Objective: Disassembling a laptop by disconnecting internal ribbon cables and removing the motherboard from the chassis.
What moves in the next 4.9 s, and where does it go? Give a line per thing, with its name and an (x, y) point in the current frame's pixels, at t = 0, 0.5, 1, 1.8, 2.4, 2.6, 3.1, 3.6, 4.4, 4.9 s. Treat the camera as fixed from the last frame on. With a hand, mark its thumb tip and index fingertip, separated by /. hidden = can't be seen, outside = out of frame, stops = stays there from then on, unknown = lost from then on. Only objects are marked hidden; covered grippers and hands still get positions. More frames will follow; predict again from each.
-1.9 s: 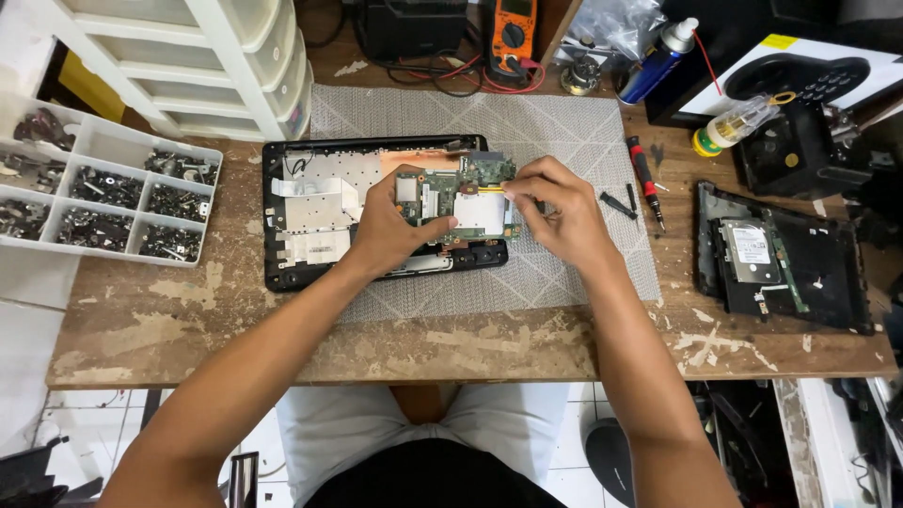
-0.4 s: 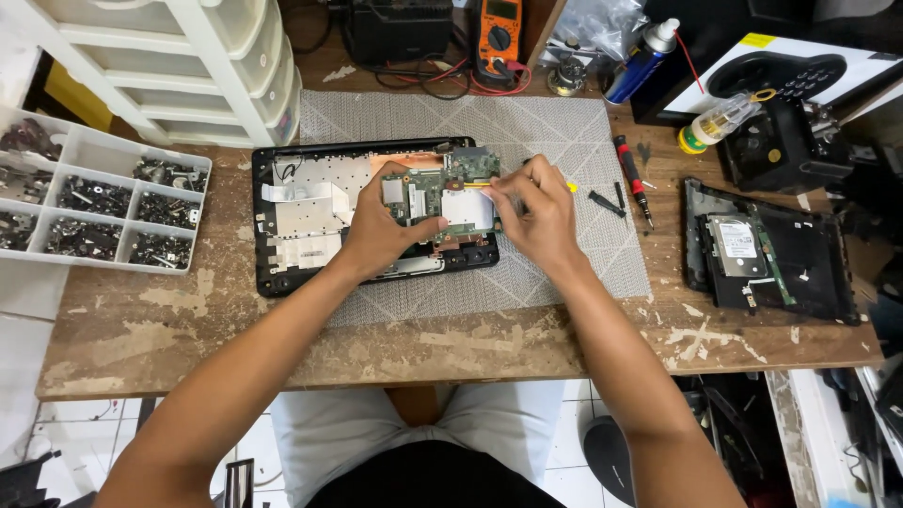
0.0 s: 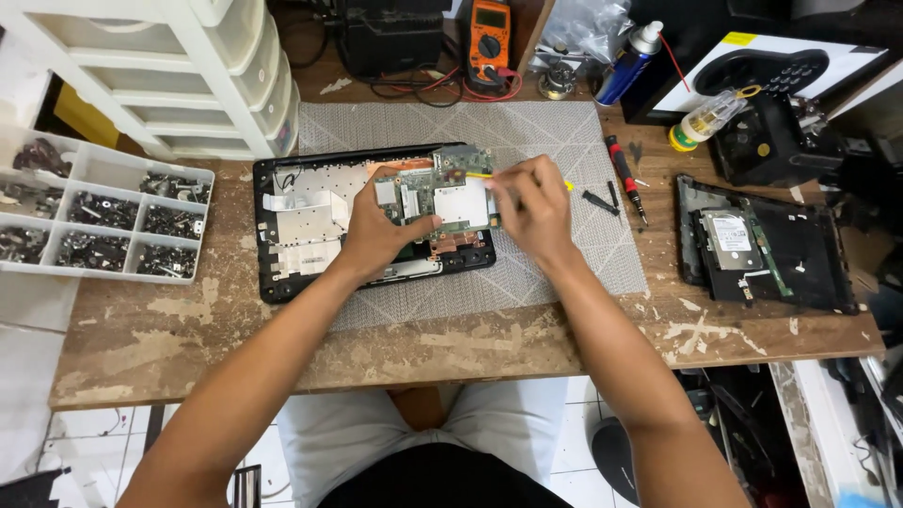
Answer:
yellow-handled brush: (499, 178) (481, 160) (474, 178) (494, 156) (493, 171) (493, 156) (525, 166) (511, 147) (477, 151) (452, 173)
left hand: (442, 219)/(403, 178) (431, 222)/(410, 187) (433, 228)/(419, 193) (438, 230)/(424, 191) (435, 229)/(416, 192) (433, 230)/(422, 197) (428, 225)/(411, 191) (423, 220)/(408, 187) (436, 232)/(423, 194) (441, 226)/(429, 189)
right hand: (490, 179)/(493, 185) (492, 181)/(493, 183) (481, 190)/(486, 193) (496, 174)/(503, 175) (496, 176)/(501, 175) (488, 176)/(496, 177) (515, 167)/(520, 167) (501, 167)/(508, 173) (492, 173)/(496, 175) (467, 188)/(473, 196)

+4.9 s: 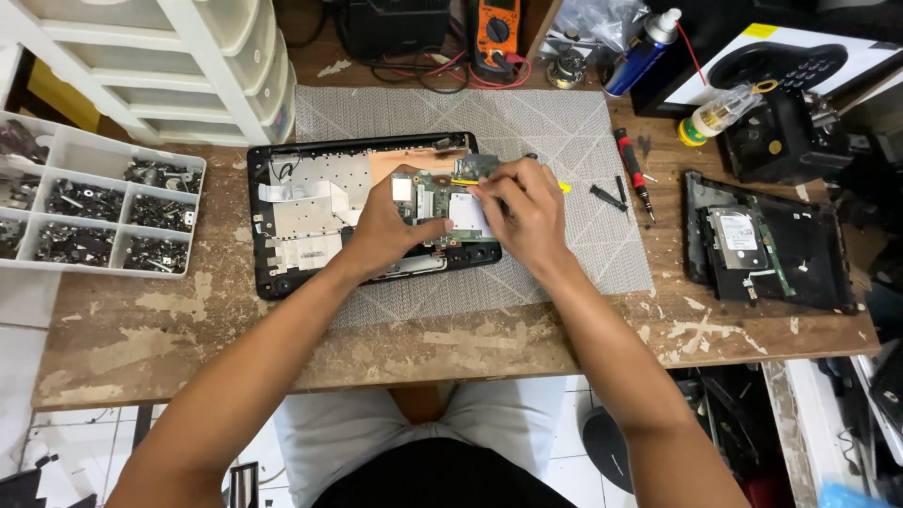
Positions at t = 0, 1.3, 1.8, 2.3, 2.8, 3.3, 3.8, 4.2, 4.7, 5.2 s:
green laptop motherboard: (450, 203) (449, 209) (453, 201) (469, 197) (455, 205) (453, 240) (452, 242) (455, 246) (463, 236) (463, 234)
yellow-handled brush: (491, 183) (492, 182) (535, 171) (584, 185) (580, 173) (574, 156) stops
small silver metal port cover: (402, 189) (409, 191) (401, 190) (418, 178) (440, 148) (479, 193) (480, 201) (480, 204) (482, 204) (492, 212)
left hand: (451, 223)/(438, 183) (453, 228)/(442, 189) (446, 230)/(420, 184) (443, 213)/(428, 182) (445, 179)/(432, 183) (460, 204)/(458, 198) (450, 218)/(453, 210) (465, 215)/(454, 220) (465, 222)/(453, 222) (466, 236)/(465, 224)
right hand: (478, 183)/(485, 191) (474, 189)/(483, 191) (516, 161)/(515, 165) (557, 175)/(560, 167) (514, 180)/(518, 173) (496, 191)/(497, 190) (502, 202)/(493, 193) (497, 208)/(494, 199) (496, 208)/(497, 202) (493, 226)/(503, 212)

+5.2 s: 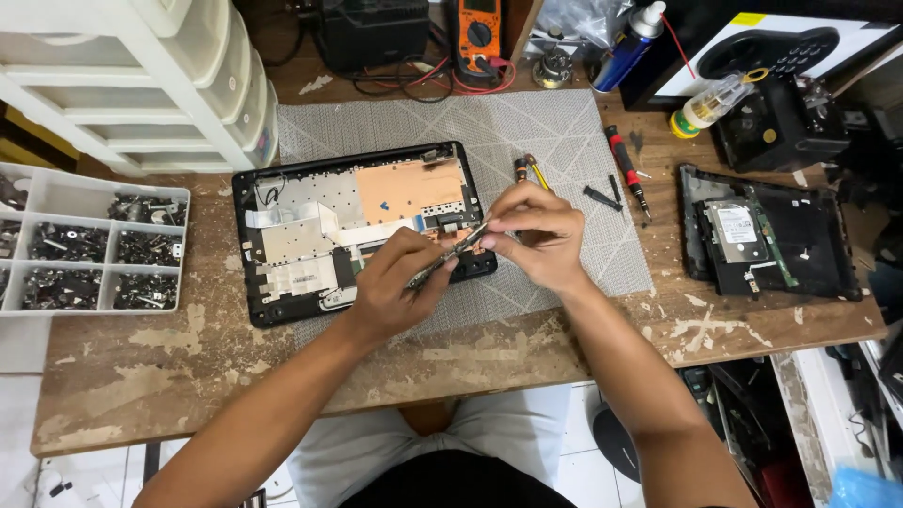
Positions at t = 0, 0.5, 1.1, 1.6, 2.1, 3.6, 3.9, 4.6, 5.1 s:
green laptop motherboard: (450, 254) (456, 259) (388, 236) (364, 218) (346, 214) (413, 231) (440, 237) stops
open black laptop chassis with foil lining: (360, 231) (360, 231) (360, 231) (362, 235) (419, 227) (410, 153) stops
small silver metal port cover: (478, 230) hidden hidden (352, 174) (327, 166) (426, 191) (464, 218) (460, 219) (463, 226)
left hand: (452, 256)/(451, 245) (469, 275)/(469, 248) (365, 246)/(370, 234) (321, 216)/(331, 221) (304, 206)/(315, 216) (397, 215)/(411, 218) (429, 242)/(434, 230) (444, 243)/(435, 220) (457, 241)/(458, 222)
right hand: (481, 242)/(490, 228) (483, 229)/(492, 224) (463, 220)/(454, 216) (471, 224)/(462, 221) (512, 197)/(501, 193) (465, 200)/(465, 185) (478, 224)/(477, 217) (470, 225)/(474, 223) (472, 231)/(476, 223)

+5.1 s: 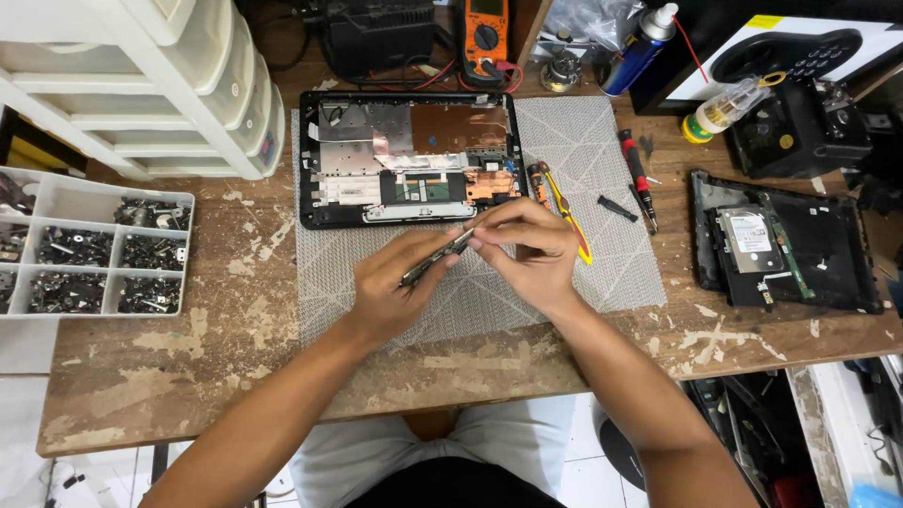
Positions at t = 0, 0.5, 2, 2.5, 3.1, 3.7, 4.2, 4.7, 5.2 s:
green laptop motherboard: (439, 255) (440, 266) (445, 260) (443, 258) (440, 255) (439, 260) (446, 263) (451, 265) (458, 265)
left hand: (457, 252)/(457, 233) (464, 258)/(465, 246) (464, 256)/(467, 246) (460, 255)/(462, 237) (459, 253)/(460, 234) (457, 255)/(465, 233) (456, 261)/(466, 244) (459, 258)/(468, 243) (465, 266)/(477, 249)
right hand: (472, 242)/(475, 235) (473, 244)/(478, 236) (479, 241)/(484, 239) (479, 242)/(486, 239) (476, 237)/(474, 236) (468, 244)/(470, 237) (464, 248)/(487, 230) (467, 250)/(501, 236) (471, 253)/(486, 242)

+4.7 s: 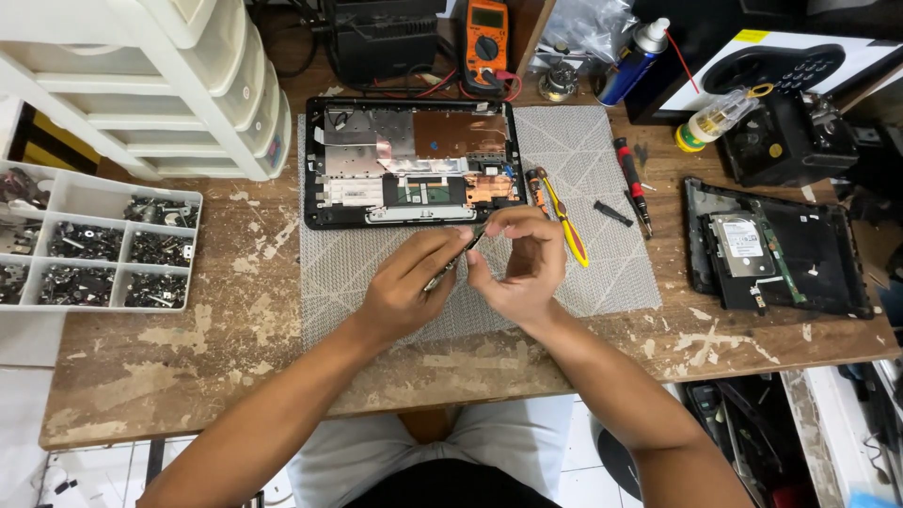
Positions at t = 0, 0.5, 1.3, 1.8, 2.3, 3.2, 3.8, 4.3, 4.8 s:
green laptop motherboard: (453, 261) (459, 261) (452, 254) (438, 266) (436, 277) (426, 287) (409, 306) (417, 296) (425, 292)
small silver metal port cover: hidden hidden hidden (459, 225) (461, 230) (459, 245) (458, 274) (453, 251) (451, 242)
left hand: (460, 255)/(470, 239) (466, 262)/(478, 245) (456, 253)/(468, 234) (448, 256)/(450, 211) (448, 247)/(451, 203) (444, 250)/(453, 219) (430, 272)/(436, 247) (423, 259)/(428, 231) (422, 254)/(424, 226)
right hand: (468, 247)/(501, 233) (472, 250)/(487, 240) (468, 246)/(479, 229) (468, 231)/(470, 212) (461, 235)/(459, 222) (473, 255)/(451, 238) (466, 285)/(450, 268) (466, 269)/(448, 242) (459, 258)/(449, 224)

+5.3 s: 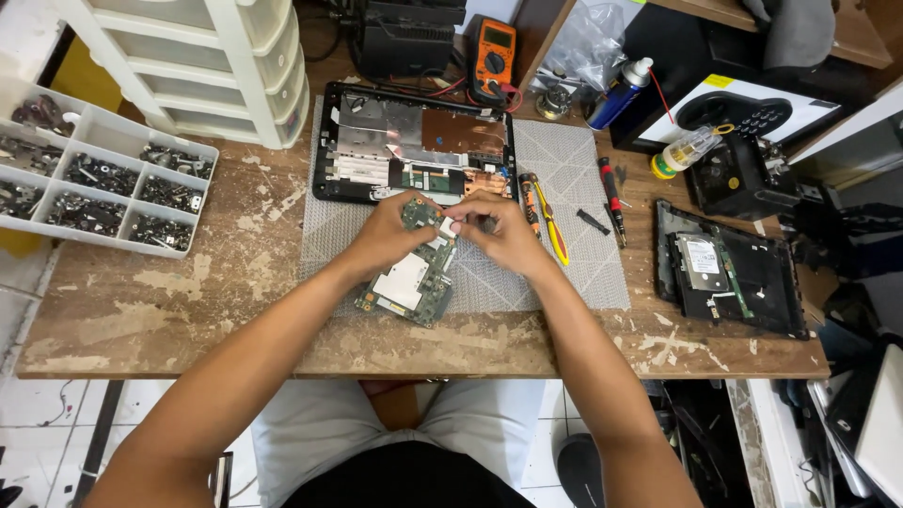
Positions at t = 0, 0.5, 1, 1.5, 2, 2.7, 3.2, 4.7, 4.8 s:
green laptop motherboard: (415, 265) (410, 272) (411, 272) (412, 273) (416, 270) (419, 269) (417, 271) (425, 237) (426, 236)
small silver metal port cover: (449, 227) (452, 237) (454, 240) (456, 240) (455, 231) hidden hidden (493, 211) (492, 215)
left hand: (431, 232)/(437, 205) (433, 240)/(441, 214) (439, 243)/(445, 219) (437, 244)/(444, 221) (431, 232)/(445, 214) (427, 224)/(441, 212) (424, 220)/(436, 214) (412, 196)/(434, 178) (415, 195)/(435, 172)
right hand: (454, 229)/(446, 215) (456, 237)/(447, 231) (457, 237)/(448, 236) (453, 236)/(449, 233) (445, 238)/(446, 225) (447, 237)/(444, 222) (445, 239)/(443, 222) (496, 217)/(490, 209) (498, 218)/(489, 213)

